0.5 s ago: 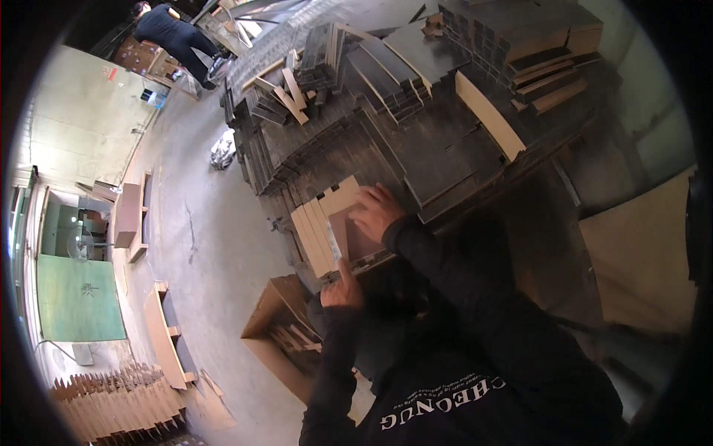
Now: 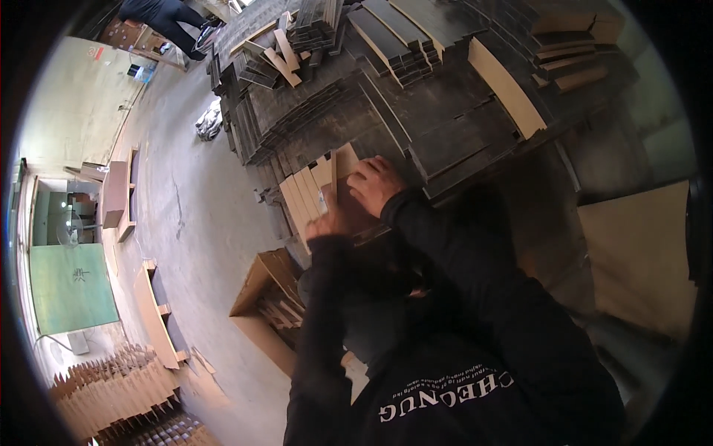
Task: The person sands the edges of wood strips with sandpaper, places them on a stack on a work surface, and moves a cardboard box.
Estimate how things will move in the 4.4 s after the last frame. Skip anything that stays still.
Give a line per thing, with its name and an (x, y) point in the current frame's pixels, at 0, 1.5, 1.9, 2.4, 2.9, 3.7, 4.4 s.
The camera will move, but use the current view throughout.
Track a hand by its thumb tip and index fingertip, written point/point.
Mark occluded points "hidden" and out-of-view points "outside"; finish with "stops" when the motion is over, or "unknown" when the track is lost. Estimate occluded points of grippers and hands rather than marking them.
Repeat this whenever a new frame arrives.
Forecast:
wood strip with dark face: (333, 187) (332, 210) (334, 197) (342, 220) (258, 308) hidden hidden
wood strip with dark face: hidden hidden hidden hidden hidden (329, 178) (336, 213)
light wood strip: hidden hidden hidden hidden hidden (333, 175) (314, 159)
left hand: (338, 218)/(328, 196) (335, 236)/(320, 213) (338, 227)/(329, 202) (349, 238)/(334, 216) (268, 300)/(247, 298) (331, 217)/(327, 206) (340, 246)/(328, 225)

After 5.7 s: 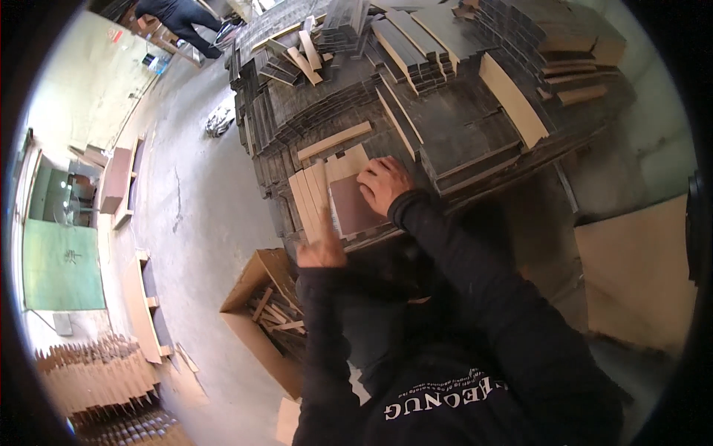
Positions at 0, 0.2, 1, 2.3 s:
wood strip with dark face: (322, 195) (342, 211) (328, 229) (325, 228)
left hand: (334, 237)/(321, 210) (346, 253)/(326, 228) (348, 267)/(325, 248) (342, 254)/(334, 231)
right hand: (361, 187)/(360, 182) (358, 188)/(357, 182) (362, 202)/(356, 182) (363, 200)/(359, 181)

